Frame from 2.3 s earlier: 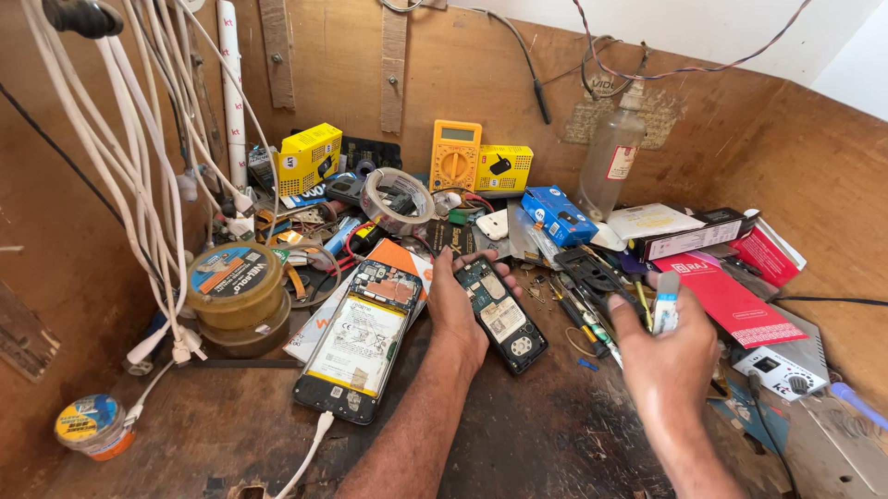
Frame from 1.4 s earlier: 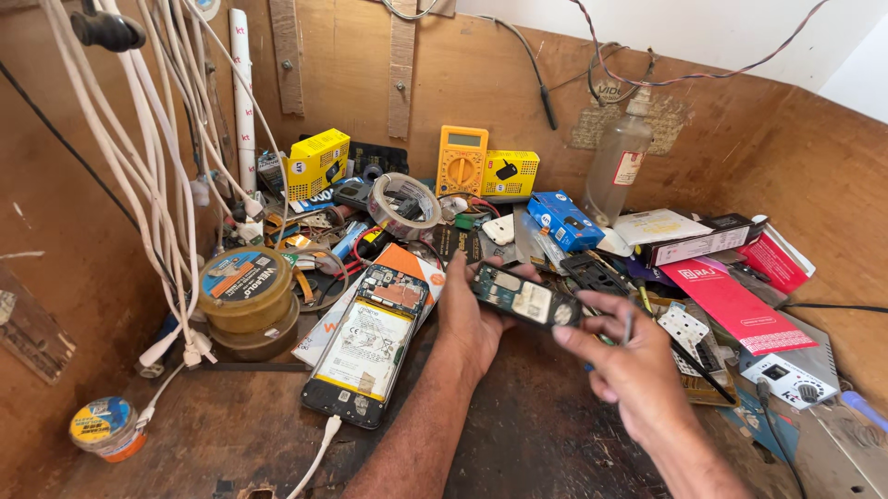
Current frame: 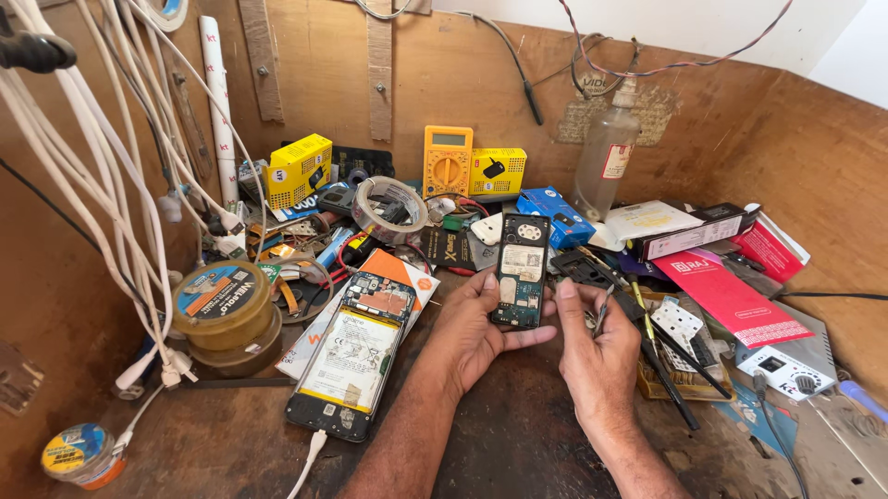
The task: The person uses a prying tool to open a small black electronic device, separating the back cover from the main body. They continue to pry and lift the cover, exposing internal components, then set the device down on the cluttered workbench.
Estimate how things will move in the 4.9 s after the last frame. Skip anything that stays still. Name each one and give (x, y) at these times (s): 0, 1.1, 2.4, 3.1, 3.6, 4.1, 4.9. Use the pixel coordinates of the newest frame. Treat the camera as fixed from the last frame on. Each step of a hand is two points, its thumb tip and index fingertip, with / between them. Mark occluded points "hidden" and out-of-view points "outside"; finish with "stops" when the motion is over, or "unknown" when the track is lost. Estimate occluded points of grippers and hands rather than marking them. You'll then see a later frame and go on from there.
phone circuit board with screen: (522, 270) (513, 262) (507, 266) (507, 269) (509, 268) (509, 271) (501, 271)
black phone front cover with keypad: (522, 273) (513, 265) (507, 269) (507, 271) (509, 269) (509, 273) (501, 273)
metal prying tool with blue label: (602, 312) hidden (555, 303) (567, 331) (554, 297) (566, 335) (547, 306)
small metal shield with white label: (522, 262) (513, 252) (506, 256) (505, 259) (508, 258) (508, 262) (498, 261)
left hand: (489, 273)/(524, 269) (487, 268)/(511, 253) (492, 277)/(500, 252) (491, 275)/(505, 256) (495, 277)/(504, 253) (495, 278)/(502, 256) (474, 263)/(500, 246)
right hand: (567, 289)/(559, 296) (594, 288)/(555, 302) (547, 301)/(551, 293) (548, 295)/(547, 295) (550, 300)/(553, 289) (548, 302)/(545, 302) (539, 313)/(544, 307)

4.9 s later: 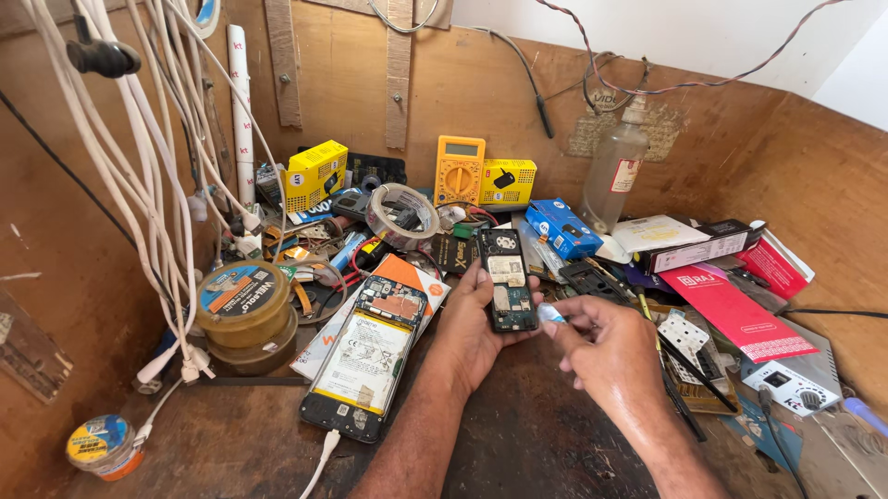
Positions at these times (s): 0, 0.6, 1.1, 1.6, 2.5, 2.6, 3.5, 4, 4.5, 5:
metal prying tool with blue label: (554, 316) hidden hidden hidden hidden hidden (573, 330) (552, 317) (578, 347) (577, 350)
small metal shield with white label: (505, 270) (515, 270) (511, 271) (511, 275) (509, 270) (509, 269) (514, 269) (515, 271) (515, 272) (522, 275)
left hand: (481, 271)/(508, 255) (491, 269)/(516, 252) (493, 273)/(511, 254) (496, 272)/(513, 264) (496, 277)/(506, 252) stops
right hand: (546, 322)/(551, 317) (527, 337)/(522, 321) (531, 337)/(522, 327) (538, 327)/(537, 311) (553, 316)/(556, 303) (553, 316)/(555, 306) (560, 302)/(562, 302) (556, 315)/(557, 307) (562, 315)/(560, 315) (561, 315)/(559, 316)

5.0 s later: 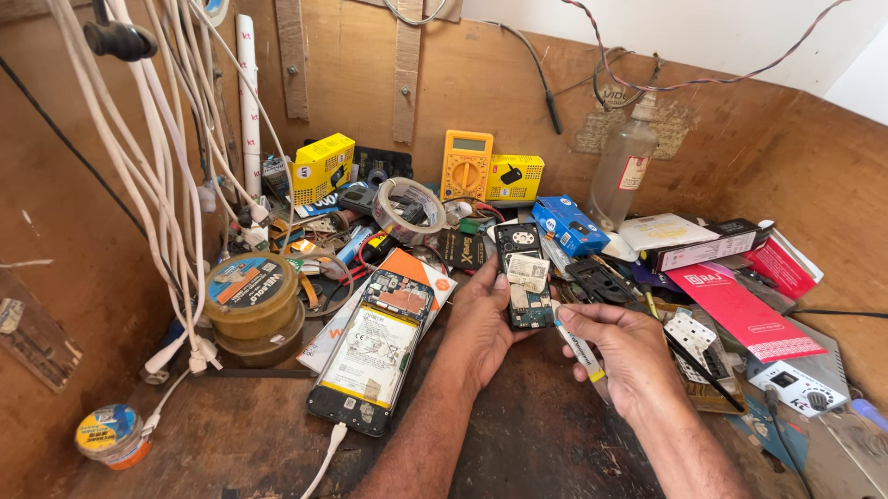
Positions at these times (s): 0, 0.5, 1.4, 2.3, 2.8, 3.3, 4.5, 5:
phone circuit board with screen: (524, 276) (526, 280) (529, 281) (511, 266) (503, 288) (494, 286) (529, 303) (530, 304)
black phone front cover with keypad: (523, 279) (526, 281) (529, 284) (523, 266) (528, 279) (581, 282) (565, 302) (565, 302)
metal prying tool with blue label: (581, 348) (591, 338) (614, 321) (574, 327) (586, 326) (631, 328) (604, 329) (593, 331)
small metal shield with white label: (527, 272) (527, 278) (566, 325) stops
left hand: (505, 276)/(515, 248) (521, 290)/(520, 252) (525, 295)/(515, 253) (534, 274)/(532, 261) (481, 253)/(520, 260) (461, 259)/(510, 254) (534, 306)/(525, 262) (535, 310)/(527, 262)
right hand: (566, 312)/(564, 313) (577, 297)/(582, 306) (578, 319)/(591, 334) (529, 315)/(539, 307) (545, 311)/(544, 315) (607, 306)/(592, 312) (577, 320)/(583, 315) (570, 320)/(581, 319)

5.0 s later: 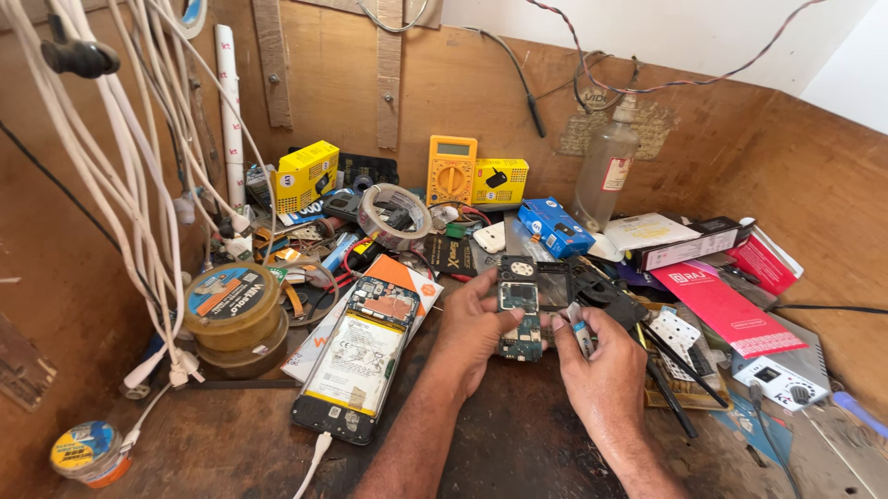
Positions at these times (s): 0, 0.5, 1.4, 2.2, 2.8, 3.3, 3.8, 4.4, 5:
phone circuit board with screen: (519, 306) (516, 308) (513, 304) (490, 301) (493, 301) (501, 301) (505, 301) (494, 306) (508, 315)
black phone front cover with keypad: (554, 302) (554, 302) (554, 302) (554, 302) (572, 299) (604, 287) (606, 271) stops
metal prying tool with blue label: (581, 331) (580, 330) (588, 334) hidden hidden (648, 305) (591, 337) (587, 320) (584, 302)
left hand: (524, 312)/(515, 264) (516, 309)/(517, 270) (479, 270)/(511, 271) (458, 260)/(492, 269) (460, 263)/(493, 270) (475, 274)/(490, 271) (491, 290)/(499, 269) (482, 265)/(507, 279) (492, 276)/(532, 284)
right hand: (559, 322)/(570, 320) (560, 320)/(570, 318) (567, 317)/(577, 321) (526, 340)/(587, 312) (556, 337)/(602, 324) (598, 313)/(644, 297) (561, 321)/(566, 321) (594, 310)/(559, 320) (581, 288)/(577, 275)

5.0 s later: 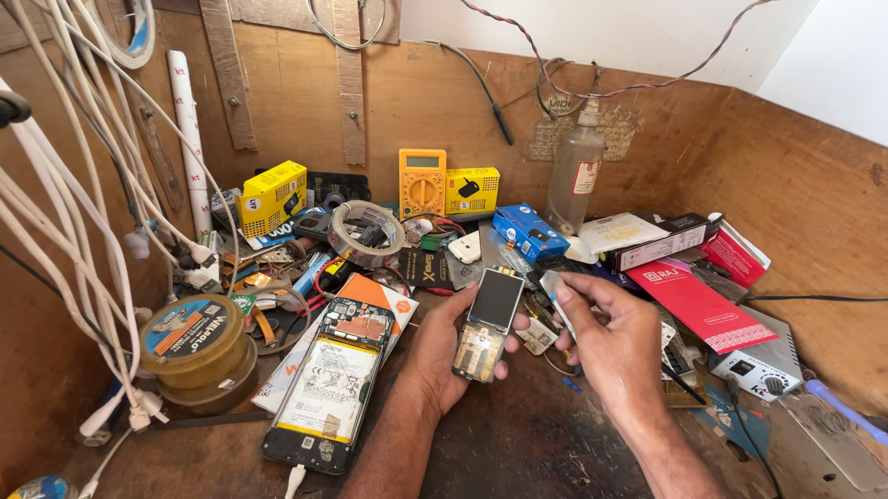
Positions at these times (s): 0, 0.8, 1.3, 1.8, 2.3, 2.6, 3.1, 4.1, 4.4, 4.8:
metal prying tool with blue label: (562, 306) (548, 294) (544, 298) (570, 329) (572, 326) (585, 267) (539, 279) (560, 293) (546, 293) (540, 295)
left hand: (470, 286)/(511, 292) (481, 290)/(518, 299) (480, 291)/(518, 299) (486, 291)/(521, 302) (488, 289)/(524, 302) (487, 283)/(519, 296) (487, 285)/(516, 300) (477, 286)/(511, 299) stops
right hand: (558, 293)/(554, 280) (552, 292)/(550, 279) (545, 296)/(541, 287) (560, 298)/(551, 290) (563, 298)/(554, 290) (568, 277)/(570, 270) (515, 285)/(527, 273) (559, 261)/(536, 266) (542, 285)/(538, 279) (536, 293)/(535, 286)

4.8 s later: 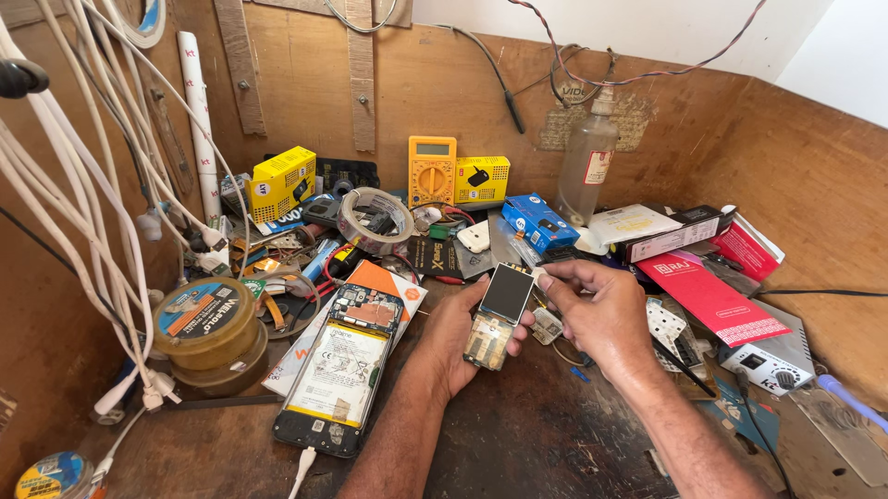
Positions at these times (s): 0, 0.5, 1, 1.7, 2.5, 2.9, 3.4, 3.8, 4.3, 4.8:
metal prying tool with blue label: (548, 286) (567, 315) (566, 311) (563, 312) (560, 325) (524, 375) (538, 372) (574, 292) (578, 316) (576, 326)
left hand: (483, 278)/(520, 289) (486, 279)/(524, 293) (488, 279)/(524, 292) (489, 281)/(524, 294) (489, 272)/(524, 283) (484, 270)/(524, 282) (487, 271)/(521, 278) (496, 273)/(535, 287) (483, 272)/(519, 279) (497, 281)/(500, 273)
right hand: (545, 284)/(543, 277) (554, 287)/(543, 284) (554, 286)/(545, 283) (552, 285)/(548, 287) (520, 321)/(534, 319) (504, 378)/(511, 354) (508, 370)/(519, 348) (535, 282)/(549, 275) (546, 301)/(554, 297) (546, 306)/(553, 310)

